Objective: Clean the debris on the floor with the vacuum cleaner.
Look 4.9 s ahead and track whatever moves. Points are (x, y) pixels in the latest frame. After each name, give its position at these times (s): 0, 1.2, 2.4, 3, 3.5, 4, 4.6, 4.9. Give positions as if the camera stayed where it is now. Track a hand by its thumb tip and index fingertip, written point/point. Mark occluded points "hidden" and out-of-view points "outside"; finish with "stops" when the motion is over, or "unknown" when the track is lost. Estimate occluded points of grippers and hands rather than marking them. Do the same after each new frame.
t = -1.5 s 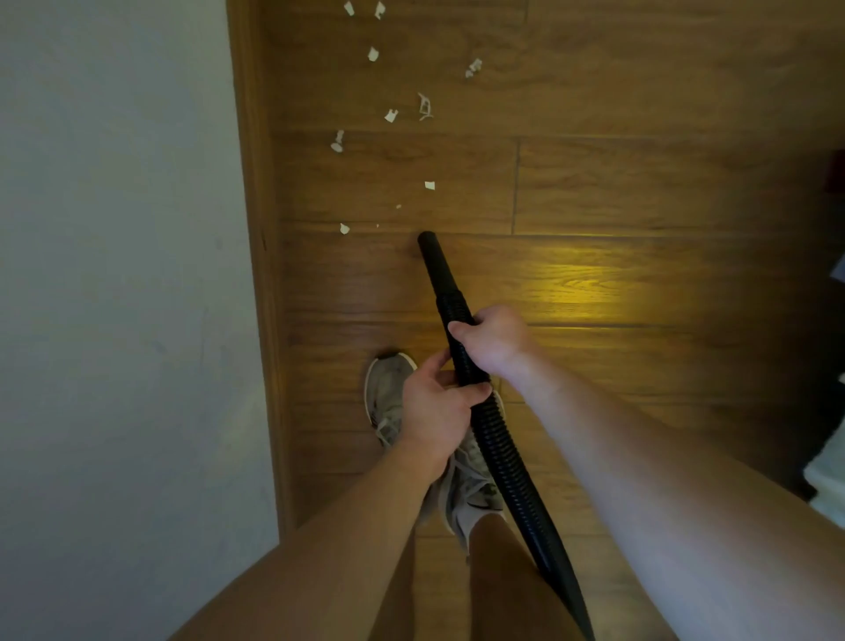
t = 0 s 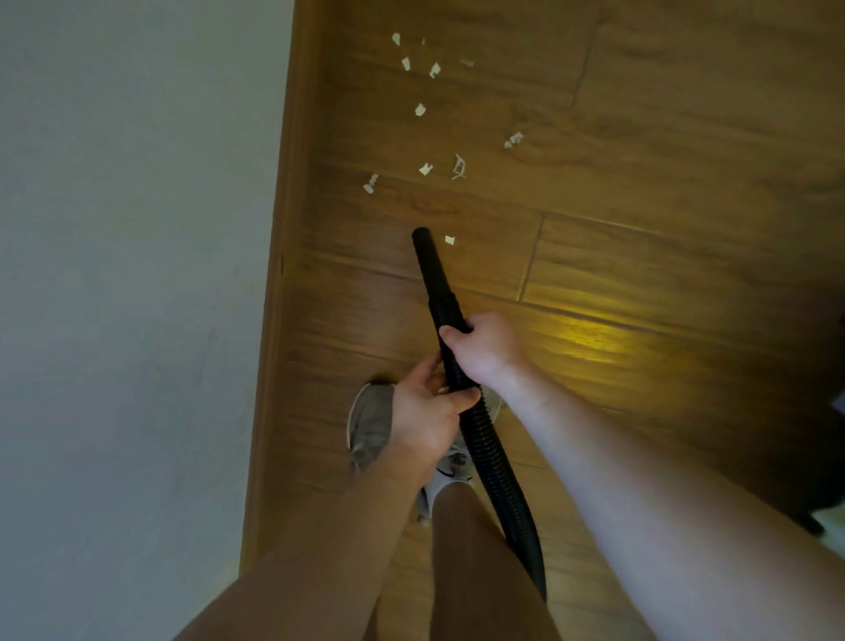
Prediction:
black vacuum hose with nozzle: (449, 315) (472, 259) (458, 227) (534, 220) (547, 213) (510, 173) (468, 87) (460, 77)
left hand: (473, 395)/(453, 351) (489, 342)/(469, 296) (484, 304)/(470, 255) (548, 302)/(524, 259) (570, 294)/(539, 252) (530, 249)/(509, 211) (495, 160)/(471, 126) (495, 142)/(467, 116)
right hand: (442, 324)/(450, 344) (472, 266)/(475, 269) (454, 234)/(457, 244) (531, 226)/(528, 233) (544, 218)/(541, 225) (508, 177)/(507, 193) (466, 92)/(471, 116) (459, 84)/(465, 108)

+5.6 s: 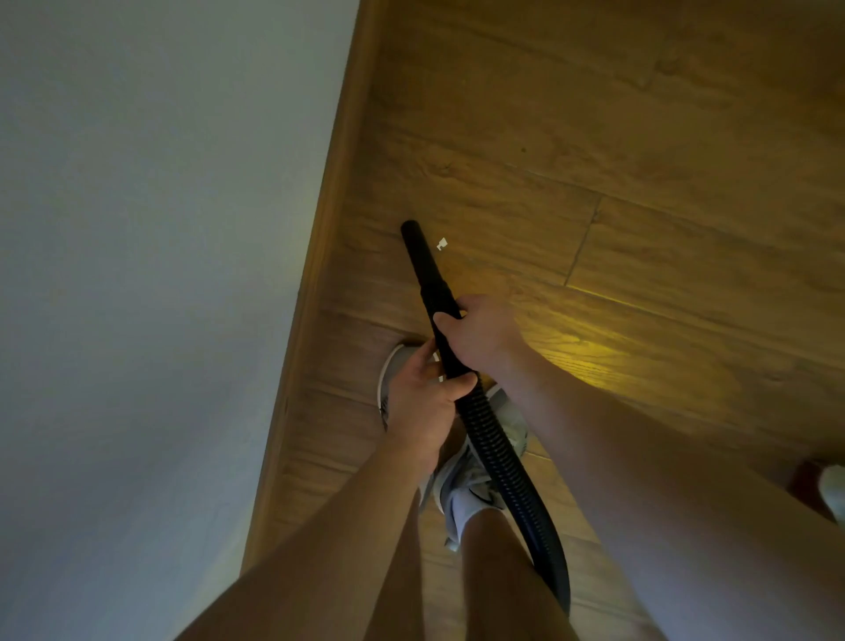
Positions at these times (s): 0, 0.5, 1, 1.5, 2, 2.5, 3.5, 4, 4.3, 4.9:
black vacuum hose with nozzle: (440, 303) (468, 318) (475, 338) (464, 368) (494, 386) (526, 401) (393, 471) (378, 523) (357, 549) (333, 622)
left hand: (474, 379)/(448, 337) (500, 398)/(483, 351) (507, 418)/(495, 374) (494, 446)/(488, 407) (519, 470)/(509, 422) (544, 489)/(539, 446) (423, 540)/(413, 507) (417, 586)/(411, 554) (399, 615)/(390, 575) outside
right hand: (440, 307)/(446, 315) (466, 323)/(471, 332) (472, 342)/(477, 348) (461, 372)/(467, 377) (490, 390)/(493, 380) (519, 407)/(523, 394) (391, 482)/(396, 466) (385, 542)/(385, 520) (371, 562)/(370, 542) (340, 638)/(345, 599)

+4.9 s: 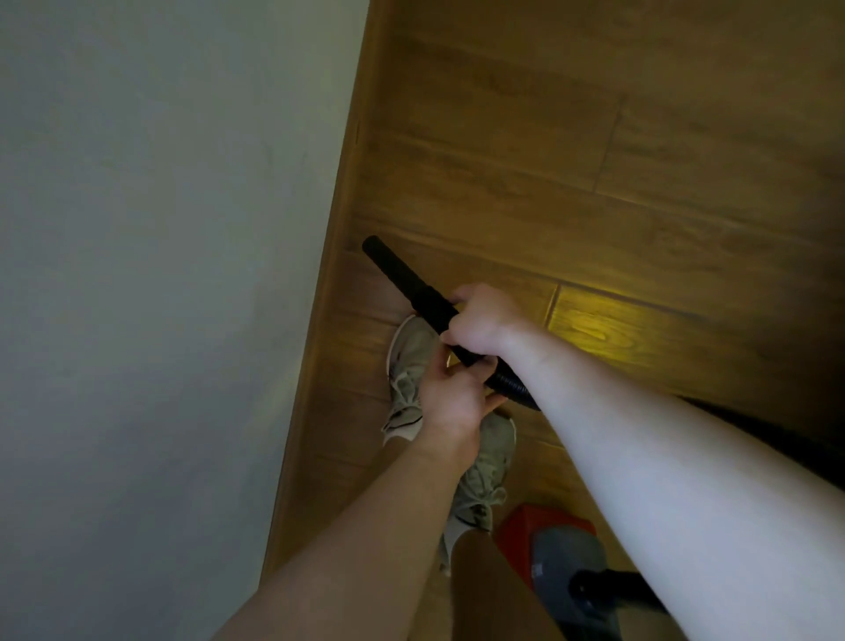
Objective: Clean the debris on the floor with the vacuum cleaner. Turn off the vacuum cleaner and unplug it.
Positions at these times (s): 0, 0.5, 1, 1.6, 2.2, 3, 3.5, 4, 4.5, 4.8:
black vacuum hose with nozzle: (436, 309) (425, 439) (362, 534) (307, 640) outside outside outside outside outside outside
left hand: (492, 359)/(472, 325) (486, 447)/(451, 416) (433, 522)/(406, 480) (388, 598)/(364, 555) (414, 639)/(384, 594) outside/(354, 618) outside/(364, 639) outside outside outside
right hand: (444, 330)/(442, 305) (434, 416)/(431, 387) (387, 485)/(387, 452) (349, 562)/(344, 528) (372, 604)/(372, 566) (367, 639)/(390, 591) outside outside outside outside

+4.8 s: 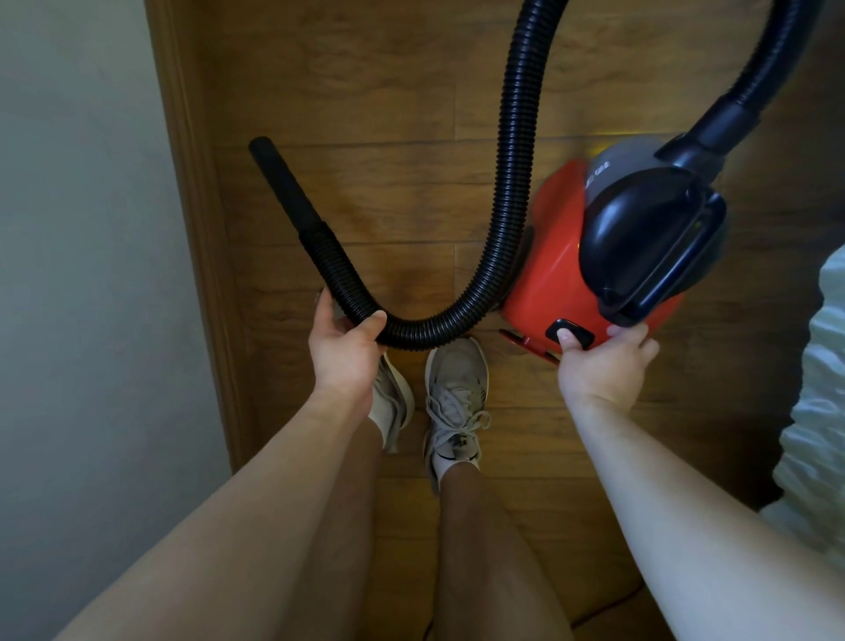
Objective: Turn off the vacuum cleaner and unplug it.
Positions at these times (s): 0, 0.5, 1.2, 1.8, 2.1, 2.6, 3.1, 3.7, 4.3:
black vacuum hose with nozzle: (333, 266) (334, 266) (295, 260) (304, 259) (306, 254) (297, 161) stops
left hand: (381, 316)/(339, 279) (381, 316)/(338, 280) (352, 282)/(324, 271) (358, 266)/(334, 269) (357, 257)/(337, 264) (358, 260)/(309, 261) (336, 247)/(300, 239) (357, 214)/(331, 160) (323, 15)/outside
right hand: (560, 330)/(613, 327) (562, 329)/(611, 328) (562, 331)/(608, 330) (563, 331)/(610, 330) (562, 330)/(607, 330) (538, 358)/(571, 335) (530, 347)/(558, 316) (569, 344)/(591, 295) outside

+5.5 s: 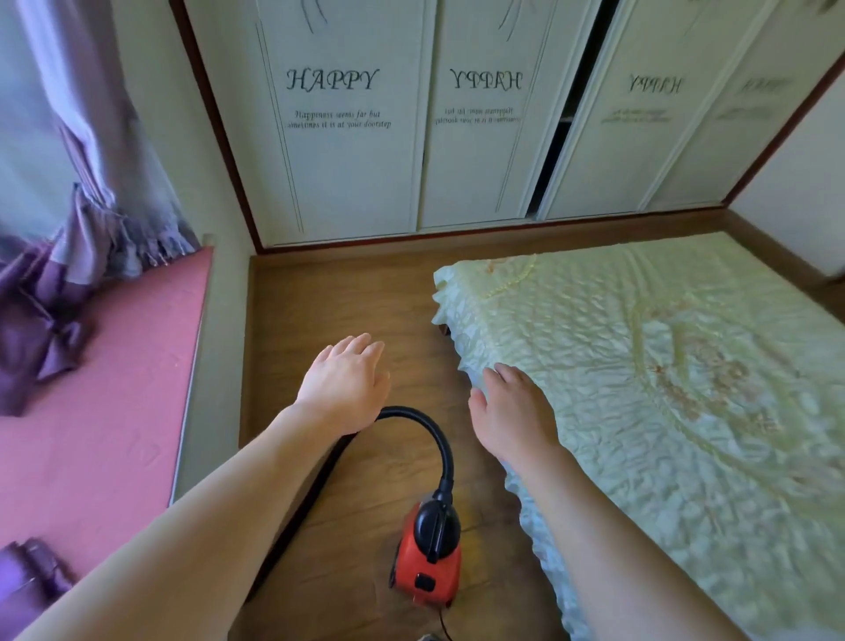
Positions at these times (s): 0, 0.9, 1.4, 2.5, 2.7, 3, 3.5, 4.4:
left hand: (384, 362)/(380, 335) (465, 263)/(462, 245) (537, 273)/(549, 253) outside outside unknown
right hand: (478, 386)/(485, 382) (576, 297)/(580, 300) (641, 335)/(660, 335) unknown

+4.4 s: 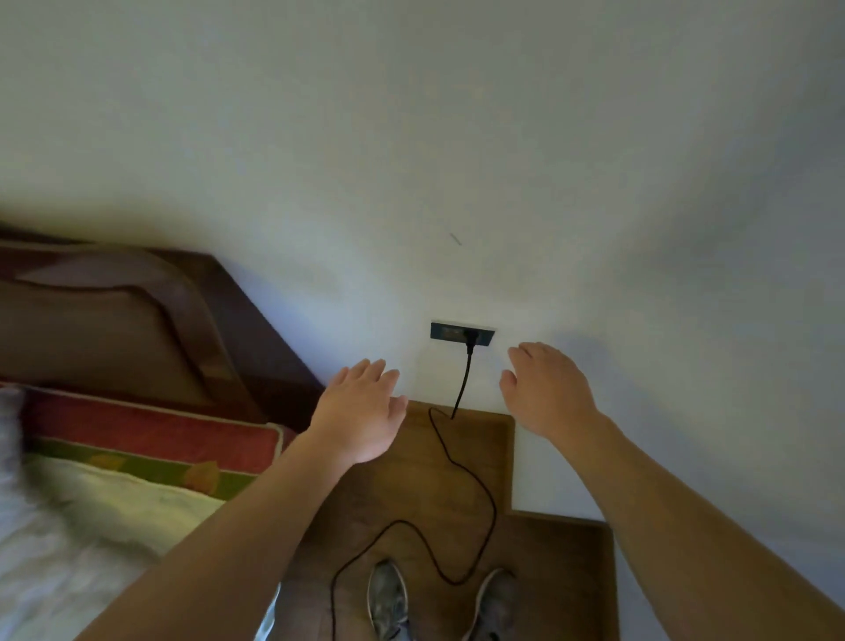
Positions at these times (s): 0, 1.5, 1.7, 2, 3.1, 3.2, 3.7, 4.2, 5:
black power cord with plug: (470, 341) (471, 335) (471, 336) (472, 337) (470, 339) (470, 339) (471, 339) (461, 378) (446, 410)
left hand: (408, 391)/(399, 364) (460, 424)/(461, 428) (462, 425)/(462, 428) (457, 425)/(457, 429) (452, 424)/(452, 428) (451, 423)/(452, 428) (449, 423)/(450, 427) (430, 461)/(431, 468) (429, 518)/(430, 512)
right hand: (509, 360)/(512, 353) (471, 340)/(464, 345) (471, 340)/(464, 343) (473, 341)/(465, 345) (472, 342)/(465, 346) (473, 342)/(465, 347) (473, 343)/(464, 348) (463, 382)/(456, 383) (444, 420)/(439, 414)

